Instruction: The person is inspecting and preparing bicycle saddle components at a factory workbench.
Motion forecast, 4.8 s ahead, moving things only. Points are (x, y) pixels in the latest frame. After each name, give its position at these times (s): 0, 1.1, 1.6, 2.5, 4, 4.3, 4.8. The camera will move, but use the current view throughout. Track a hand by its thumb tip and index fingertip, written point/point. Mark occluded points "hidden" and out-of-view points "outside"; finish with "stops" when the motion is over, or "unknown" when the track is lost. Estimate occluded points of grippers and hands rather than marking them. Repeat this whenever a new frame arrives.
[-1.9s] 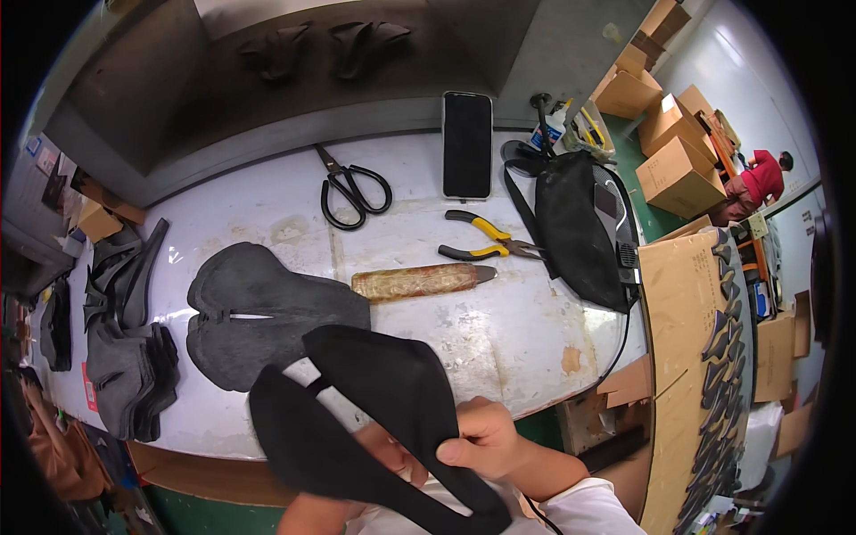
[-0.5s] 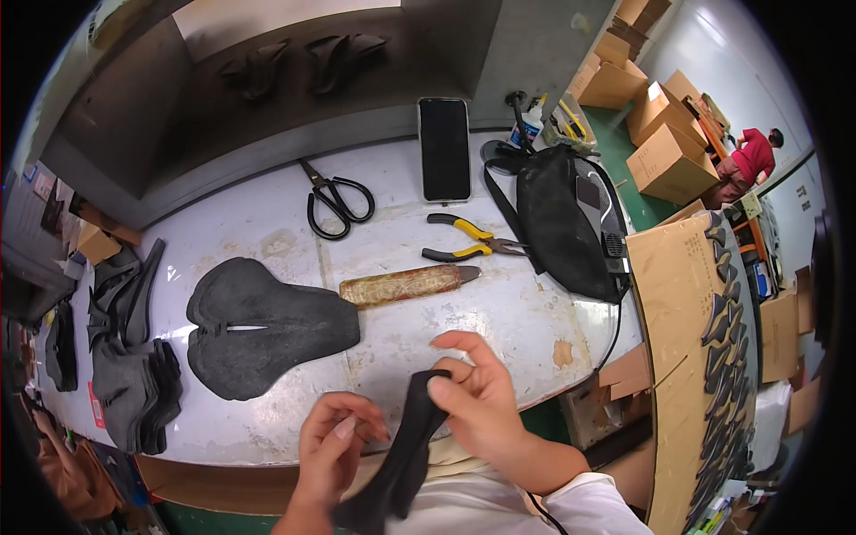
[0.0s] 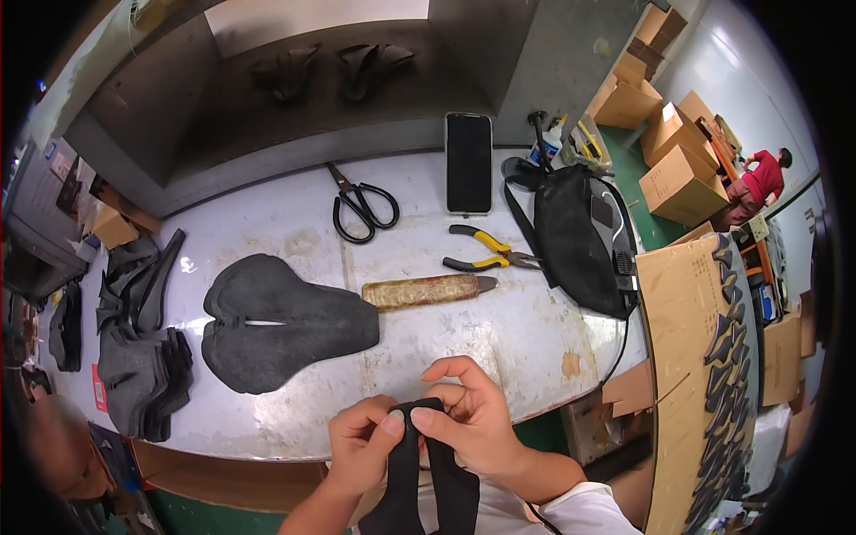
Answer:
black padded saddle cover: (428, 488) (425, 465) (211, 121) hidden (212, 115) stops
dark split saddle foam pad: hidden hidden hidden (714, 342) (390, 414) stops
left hand: (395, 420)/(395, 434) (401, 413)/(400, 404) (259, 161)/(246, 139) (452, 447)/(463, 434) (324, 400)/(307, 397) (364, 352)/(357, 344) (263, 327)/(262, 330)
right hand: (420, 418)/(427, 376) (503, 376)/(480, 393) (523, 374)/(502, 380) (710, 362)/(702, 364) (474, 382)/(472, 357) (398, 360)/(380, 340) (395, 356)/(372, 334)

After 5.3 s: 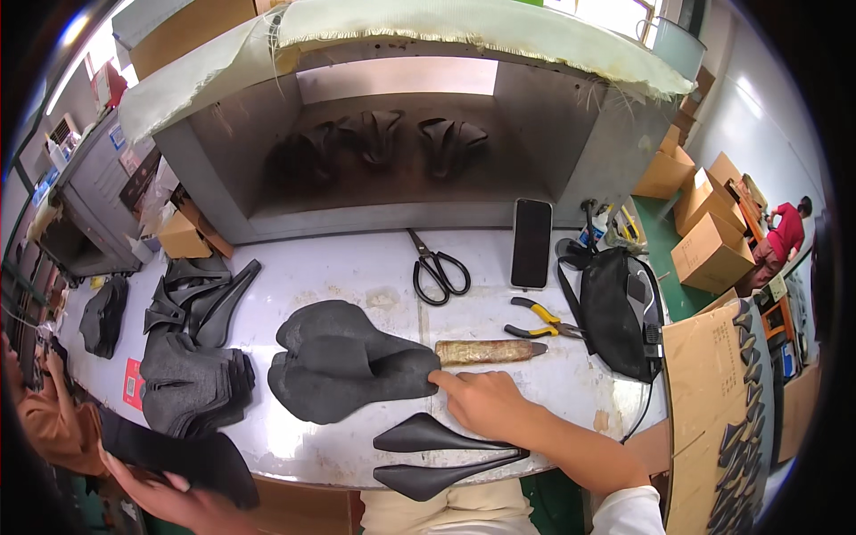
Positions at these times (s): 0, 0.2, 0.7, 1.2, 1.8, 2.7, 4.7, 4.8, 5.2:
dark split saddle foam pad: (433, 456) (433, 456) (433, 456) (433, 456) hidden hidden (590, 489) (592, 500) (594, 484)
black fabric saddle cover: (185, 459) (282, 512) (499, 522) (453, 468) (444, 455) (468, 481) (605, 401) (609, 418) (586, 482)
left hand: (116, 461)/(107, 438) (259, 506)/(233, 485) outside/(460, 531) (420, 485)/(424, 464) (420, 476)/(415, 424) (405, 477)/(401, 462) (467, 485)/(472, 479) (466, 486)/(471, 480) (477, 500)/(479, 494)
right hand: (456, 399)/(439, 377) (454, 408)/(447, 394) (549, 531)/(544, 514) (544, 464)/(558, 476) (525, 456)/(538, 462) (539, 417)/(480, 430) (495, 488)/(487, 466) (496, 488)/(489, 464) (497, 507)/(502, 496)

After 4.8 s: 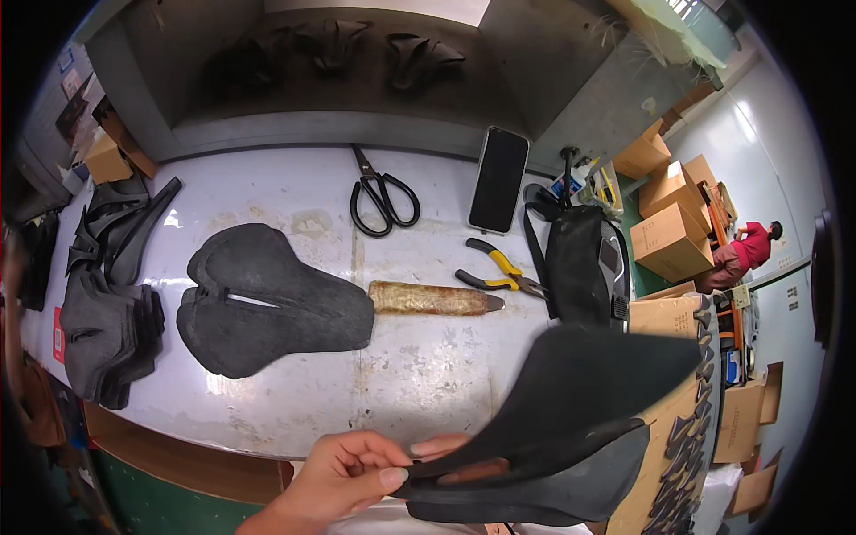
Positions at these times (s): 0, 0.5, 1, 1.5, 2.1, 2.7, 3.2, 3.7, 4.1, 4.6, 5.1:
dark split saddle foam pad: (535, 479) (533, 461) (514, 431) (503, 429) (511, 436) (501, 427) (450, 432) (431, 432) (439, 431) (416, 476) (405, 479)
black fabric saddle cover: (568, 401) (539, 476) (513, 446) (509, 428) (518, 439) (510, 433) (464, 438) (442, 425) (456, 434) (451, 485) (446, 503)
left hand: (393, 473)/(399, 464) (407, 489)/(410, 482) (397, 485)/(414, 458) (386, 489)/(406, 461) (388, 490)/(409, 468) (405, 499)/(422, 468) (388, 456)/(360, 383) (392, 440)/(354, 379) (399, 447)/(355, 382) (386, 481)/(383, 415) (380, 496)/(383, 420)
right hand: (429, 474)/(421, 445) (431, 493)/(437, 485) (422, 474)/(412, 474) (455, 448)/(445, 436) (462, 461)/(447, 458) (429, 479)/(433, 464) (421, 480)/(399, 480) (411, 476)/(393, 465) (441, 467)/(424, 452) (447, 459)/(456, 448) (451, 482)/(450, 471)

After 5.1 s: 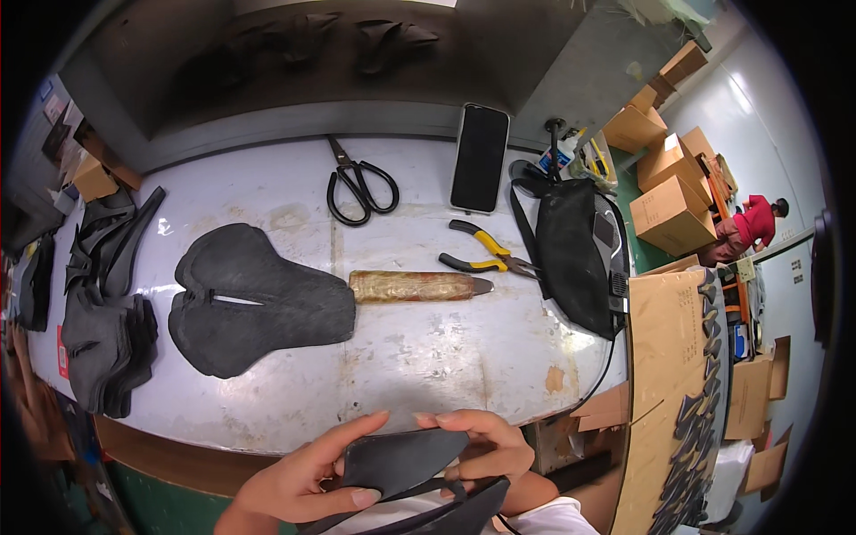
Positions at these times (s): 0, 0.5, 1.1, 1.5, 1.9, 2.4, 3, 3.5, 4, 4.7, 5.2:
dark split saddle foam pad: (401, 475) (390, 473) (410, 496) (411, 501) (405, 455) (406, 442) (397, 430) (421, 471) (426, 492) (427, 493) (437, 478)
black fabric saddle cover: (441, 502) (416, 517) (409, 530) (414, 528) (452, 478) (421, 413) (422, 436) (415, 488) (431, 492) (431, 493) (426, 503)
left hand: (373, 493)/(375, 415) (375, 491)/(380, 412) (401, 496)/(414, 465) (409, 502)/(424, 471) (394, 478)/(364, 406) (420, 502)/(357, 412) (343, 508)/(327, 452) (399, 497)/(392, 411) (403, 500)/(424, 448) (411, 501)/(428, 451) (394, 491)/(408, 446)
right hand: (446, 479)/(444, 468) (430, 483)/(433, 464) (422, 511)/(442, 495) (416, 508)/(437, 478) (442, 461)/(459, 400) (439, 479)/(437, 468) (458, 397)/(438, 403) (414, 467)/(405, 464) (432, 459)/(427, 445) (424, 471)/(431, 451) (419, 484)/(410, 454)

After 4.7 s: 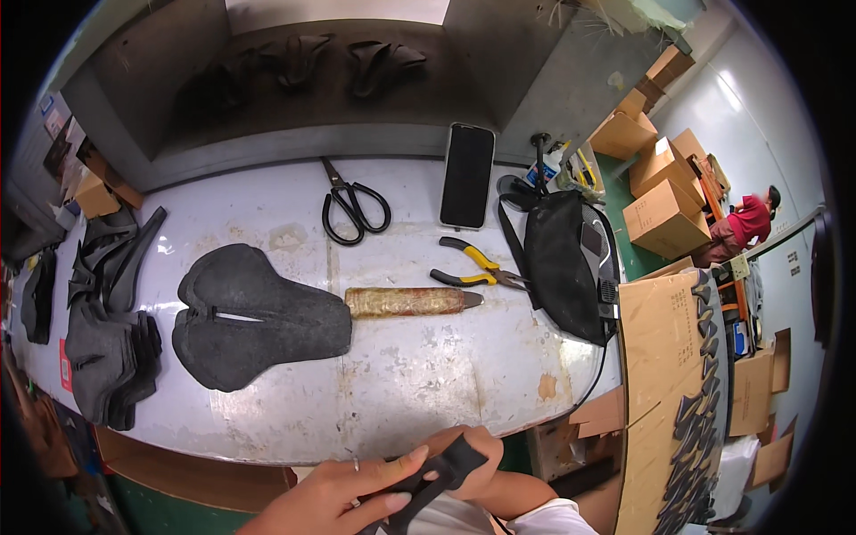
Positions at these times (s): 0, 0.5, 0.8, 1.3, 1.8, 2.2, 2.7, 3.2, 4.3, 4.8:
dark split saddle foam pad: (421, 495) (431, 480) (431, 481) (434, 485) (435, 464) (439, 474) (437, 459) (424, 436) (364, 382) (341, 374)
black fabric saddle cover: (425, 495) (421, 504) (420, 504) (429, 493) (431, 503) (428, 504) (439, 492) (421, 442) (368, 369) (342, 361)
left hand: (406, 503)/(421, 454) (390, 493)/(402, 450) (395, 494)/(409, 456) (401, 499)/(415, 460) (396, 493)/(397, 444) (396, 496)/(405, 454) (401, 495)/(402, 438) (390, 469)/(376, 419) (351, 437)/(289, 385) (338, 428)/(287, 376)
right hand: (419, 474)/(426, 456) (414, 486)/(405, 459) (410, 490)/(401, 462) (415, 487)/(409, 465) (411, 496)/(371, 469) (430, 475)/(387, 479) (425, 490)/(390, 450) (403, 493)/(376, 438) (411, 464)/(413, 496) (440, 510)/(419, 469)

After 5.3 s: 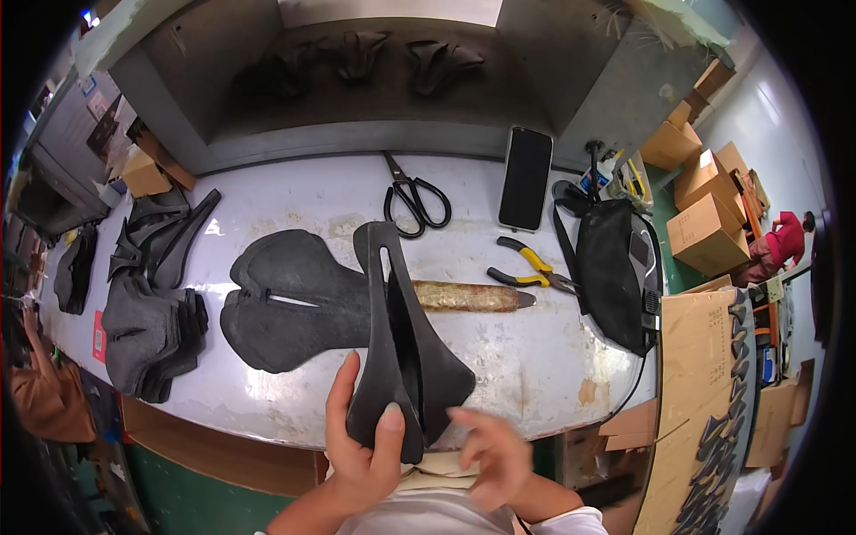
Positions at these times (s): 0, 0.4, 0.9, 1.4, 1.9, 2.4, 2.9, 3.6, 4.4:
dark split saddle foam pad: (400, 358) (460, 409) hidden hidden hidden hidden hidden hidden hidden
black fabric saddle cover: (404, 348) (473, 390) (345, 413) (373, 415) (374, 432) (389, 422) (416, 448) (342, 456) (365, 454)
left hand: (394, 418)/(346, 361) (423, 476)/(406, 408) (376, 430)/(360, 377) (421, 467)/(418, 408) (429, 466)/(429, 435) (421, 486)/(423, 450) (452, 488)/(453, 439) (352, 399)/(390, 412) (343, 406)/(385, 389)
right hand: (462, 492)/(468, 424) (513, 480)/(515, 460) (446, 512)/(455, 474) (427, 430)/(443, 431) (440, 424)/(445, 437) (452, 418)/(446, 437) (446, 462)/(430, 460) (412, 462)/(431, 456) (430, 418)/(430, 432)

